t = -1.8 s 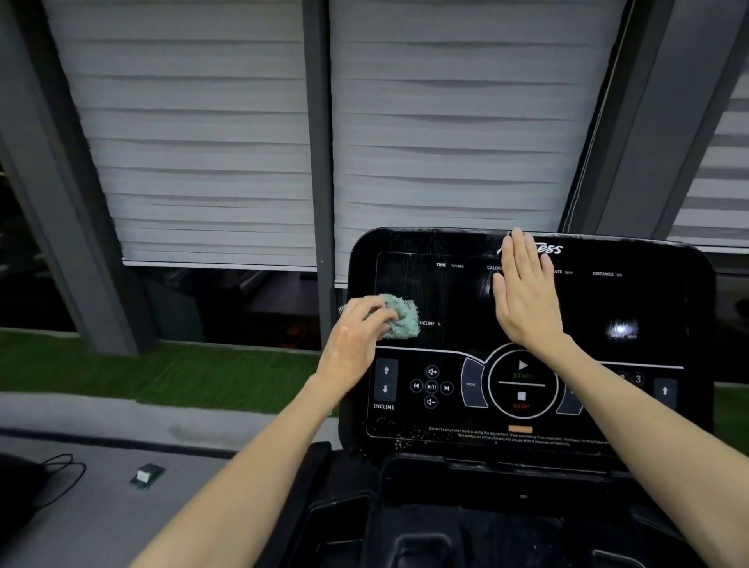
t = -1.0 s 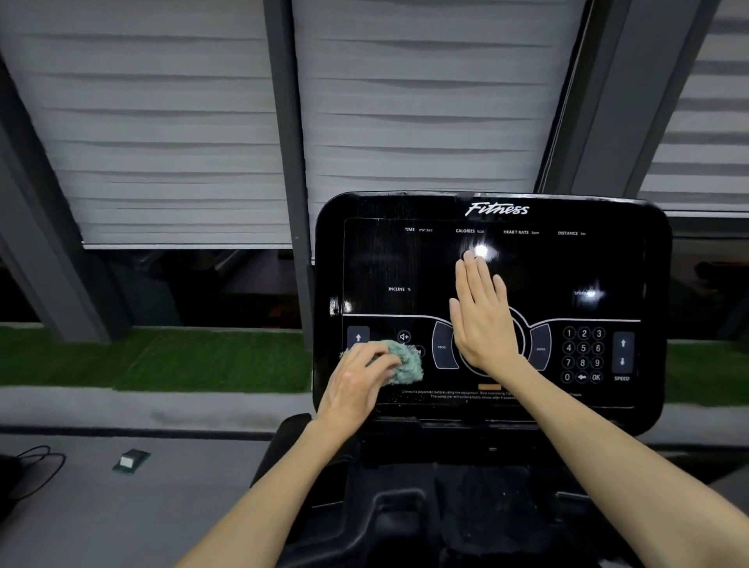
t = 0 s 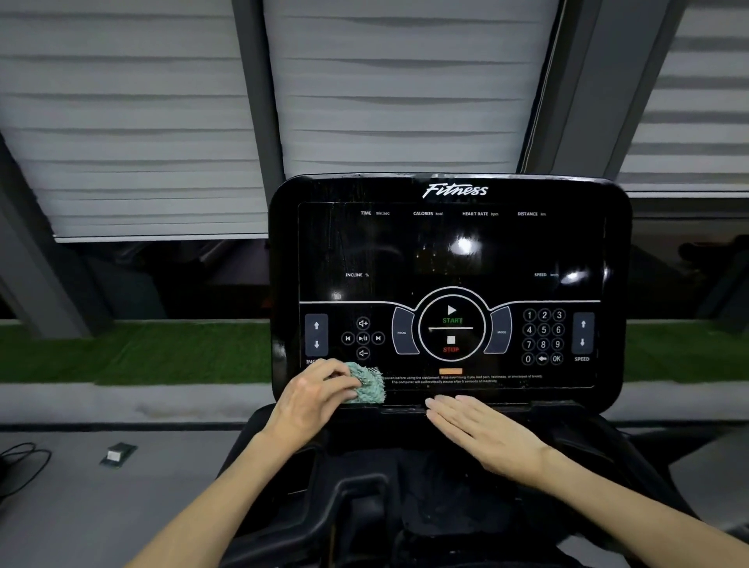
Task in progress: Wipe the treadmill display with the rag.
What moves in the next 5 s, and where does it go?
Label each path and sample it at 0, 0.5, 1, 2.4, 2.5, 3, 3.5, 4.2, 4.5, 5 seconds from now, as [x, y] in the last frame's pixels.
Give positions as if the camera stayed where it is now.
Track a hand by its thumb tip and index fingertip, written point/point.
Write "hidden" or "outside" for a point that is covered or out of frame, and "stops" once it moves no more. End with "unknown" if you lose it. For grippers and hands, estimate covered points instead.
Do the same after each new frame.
green rag: [364, 383] [378, 386] [386, 388] [317, 344] [316, 304] [321, 385] [353, 261] [360, 311] [369, 321] [386, 337]
left hand: [356, 389]/[357, 383] [372, 391]/[370, 388] [376, 397]/[378, 389] [299, 351]/[303, 345] [298, 310]/[303, 305] [305, 388]/[312, 382] [336, 262]/[341, 260] [347, 309]/[353, 306] [357, 316]/[363, 313] [379, 322]/[383, 323]
right hand: [472, 422]/[429, 405] [448, 481]/[438, 475] [430, 490]/[403, 459] [432, 492]/[403, 460] [429, 493]/[402, 461] [429, 489]/[409, 455] [405, 402]/[379, 367] [397, 387]/[375, 361] [401, 368]/[383, 340] [398, 350]/[382, 329]

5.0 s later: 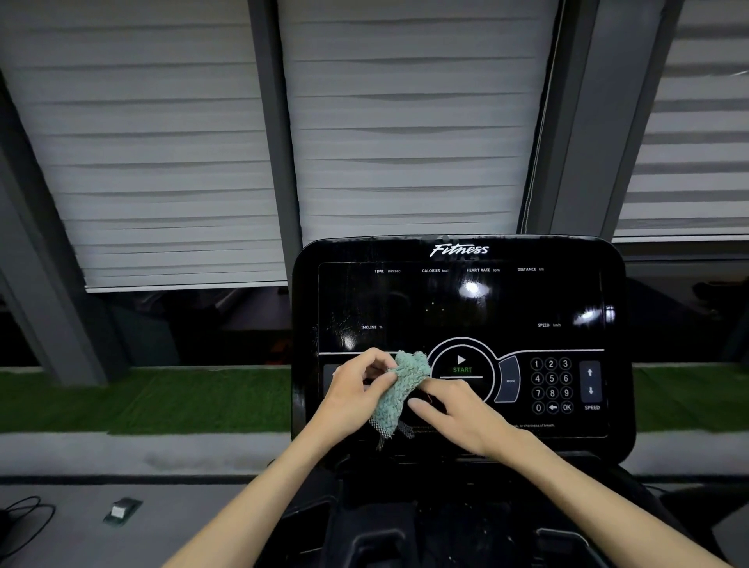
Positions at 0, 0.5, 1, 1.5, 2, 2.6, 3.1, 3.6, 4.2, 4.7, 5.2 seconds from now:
green rag: [399, 386] [409, 389] [408, 378] [417, 384] [390, 354] [357, 188] [331, 255] [400, 250] [487, 249] [462, 251] [528, 250]
left hand: [392, 373]/[396, 374] [404, 371]/[409, 360] [381, 348]/[388, 348] [406, 384]/[404, 341] [369, 341]/[375, 331] [339, 278]/[320, 247] [326, 282]/[317, 250] [366, 263]/[356, 230] [415, 268]/[398, 233] stops
right hand: [410, 399]/[394, 379] [408, 382]/[410, 371] [414, 359]/[406, 363] [429, 334]/[432, 329] [399, 361]/[399, 353] [349, 203]/[352, 194] [323, 237]/[337, 244] [396, 229]/[403, 236] [483, 231]/[485, 236] [460, 232]/[466, 242] [529, 233]/[528, 239]

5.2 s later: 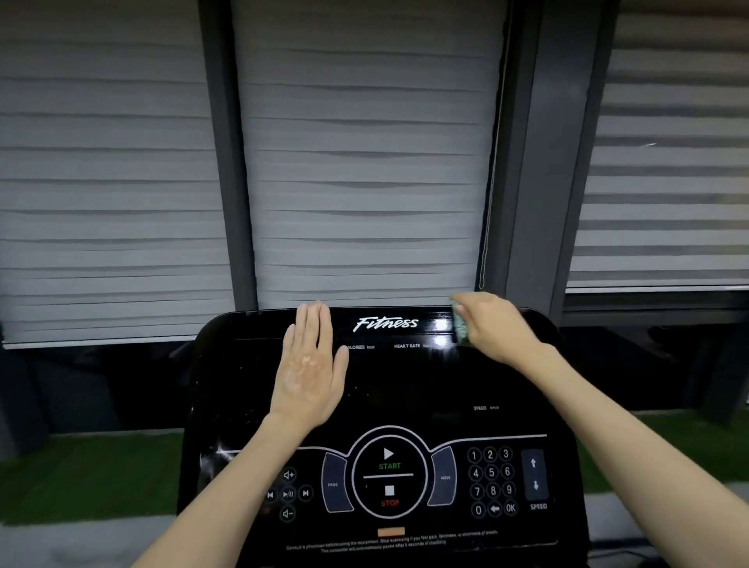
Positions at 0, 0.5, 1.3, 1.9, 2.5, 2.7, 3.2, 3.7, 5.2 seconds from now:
green rag: [461, 321] [518, 321] [234, 335] [207, 487] [324, 435] [346, 421] [293, 462] outside outside
left hand: [341, 346]/[318, 308] [343, 346]/[318, 310] [205, 368]/[197, 323] [225, 367]/[222, 322] [235, 365]/[224, 325] [235, 366]/[224, 326] [235, 367]/[224, 326] [234, 367]/[223, 326] [251, 424]/[251, 378]
right hand: [461, 304]/[461, 309] [517, 307]/[507, 305] [230, 319]/[241, 322] [232, 538]/[192, 513] [320, 481]/[306, 439] [348, 459]/[329, 420] [297, 522]/[268, 476] outside outside

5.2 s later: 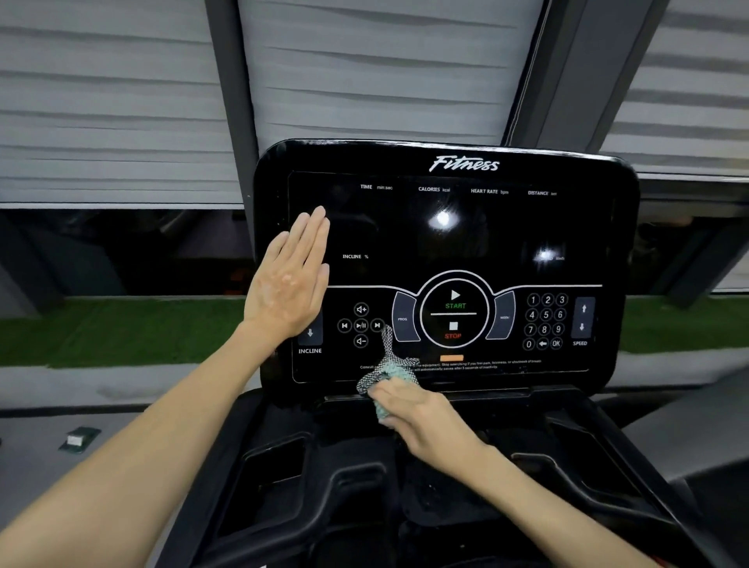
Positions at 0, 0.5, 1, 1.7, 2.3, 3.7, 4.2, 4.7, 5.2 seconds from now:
green rag: [391, 383] [464, 383] [514, 382] [482, 385] [513, 383] [502, 384] [418, 388] [369, 387] [434, 387]
left hand: [322, 263]/[317, 218] [322, 262]/[317, 219] [321, 263]/[316, 218] [322, 262]/[317, 219] [332, 267]/[324, 223] [398, 324]/[402, 283] [396, 326]/[403, 284] [384, 322]/[404, 285] [378, 326]/[399, 290]
right hand: [385, 417]/[370, 392] [461, 419]/[446, 393] [529, 411]/[497, 386] [493, 407]/[467, 391] [514, 406]/[494, 385] [506, 415]/[487, 389] [404, 405]/[399, 393] [363, 415]/[344, 384] [431, 417]/[414, 391]

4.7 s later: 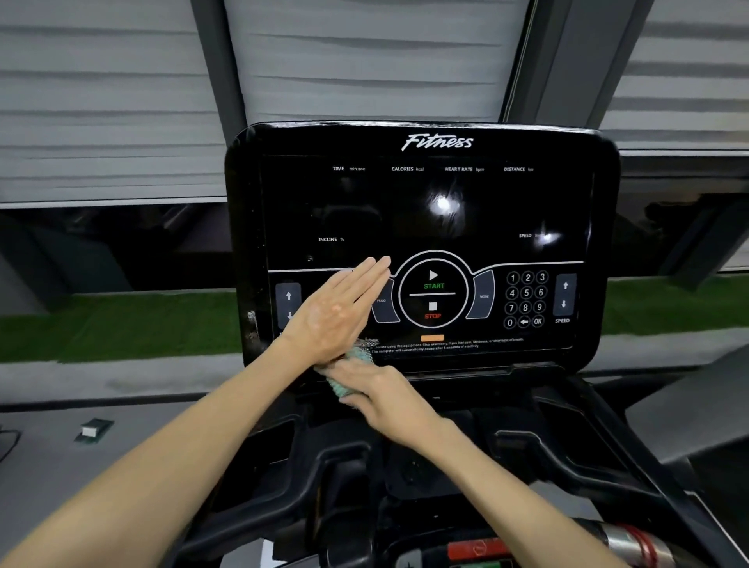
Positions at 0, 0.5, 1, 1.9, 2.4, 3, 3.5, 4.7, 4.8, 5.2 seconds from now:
green rag: [349, 368] [414, 367] [395, 365] [313, 371] [456, 367] [444, 359] [414, 354] [333, 369] [335, 368] [286, 384]
left hand: [363, 304]/[382, 267] [358, 308]/[377, 272] [328, 307]/[344, 269] [325, 307]/[343, 271] [326, 307]/[342, 271] [351, 310]/[362, 277] [421, 336]/[406, 320] [337, 352]/[330, 342] [323, 356]/[329, 343] [268, 374]/[276, 357]
right hand: [343, 395]/[324, 365] [411, 396]/[394, 371] [393, 390]/[376, 364] [314, 394]/[293, 374] [454, 395]/[436, 368] [455, 339]/[445, 329] [423, 335]/[410, 315] [361, 376]/[342, 354] [361, 366]/[360, 343] [284, 390]/[279, 374]

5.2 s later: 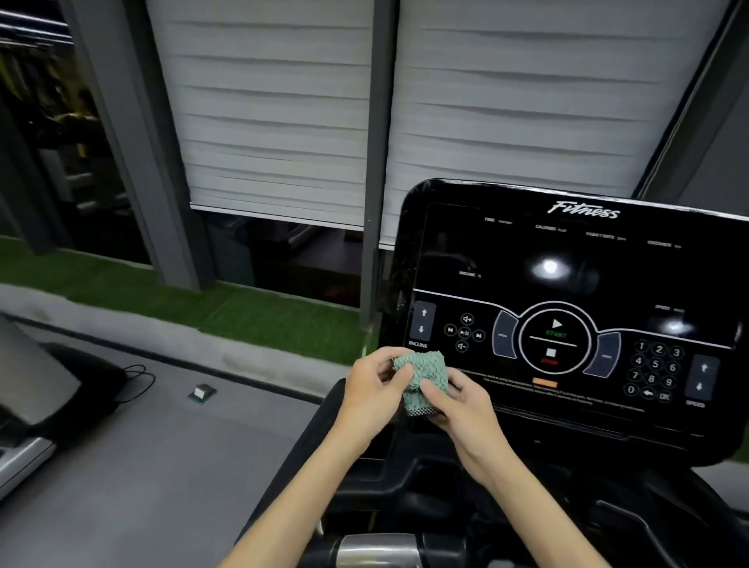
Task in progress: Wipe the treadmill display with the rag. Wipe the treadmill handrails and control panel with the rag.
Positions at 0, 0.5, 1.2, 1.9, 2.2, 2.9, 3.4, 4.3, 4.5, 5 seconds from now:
green rag: [421, 378] [355, 389] [328, 398] [309, 429] [329, 393] [291, 454] [272, 488] [261, 515] [303, 441] [321, 415]
left hand: [408, 367]/[417, 356] [301, 411]/[309, 406] [282, 491]/[283, 465] [281, 491]/[283, 461] [282, 492]/[283, 462] [266, 528]/[256, 485] [265, 536]/[253, 490] [253, 545]/[237, 500] [253, 543]/[240, 498] [264, 521]/[261, 477]
right hand: [421, 382]/[417, 369] [348, 387]/[352, 381] [339, 405]/[333, 393] [309, 436]/[307, 418] [332, 391]/[333, 387] [296, 458]/[290, 436] [281, 492]/[269, 468] [265, 518]/[257, 492] [305, 447]/[306, 426] [327, 417]/[327, 411]

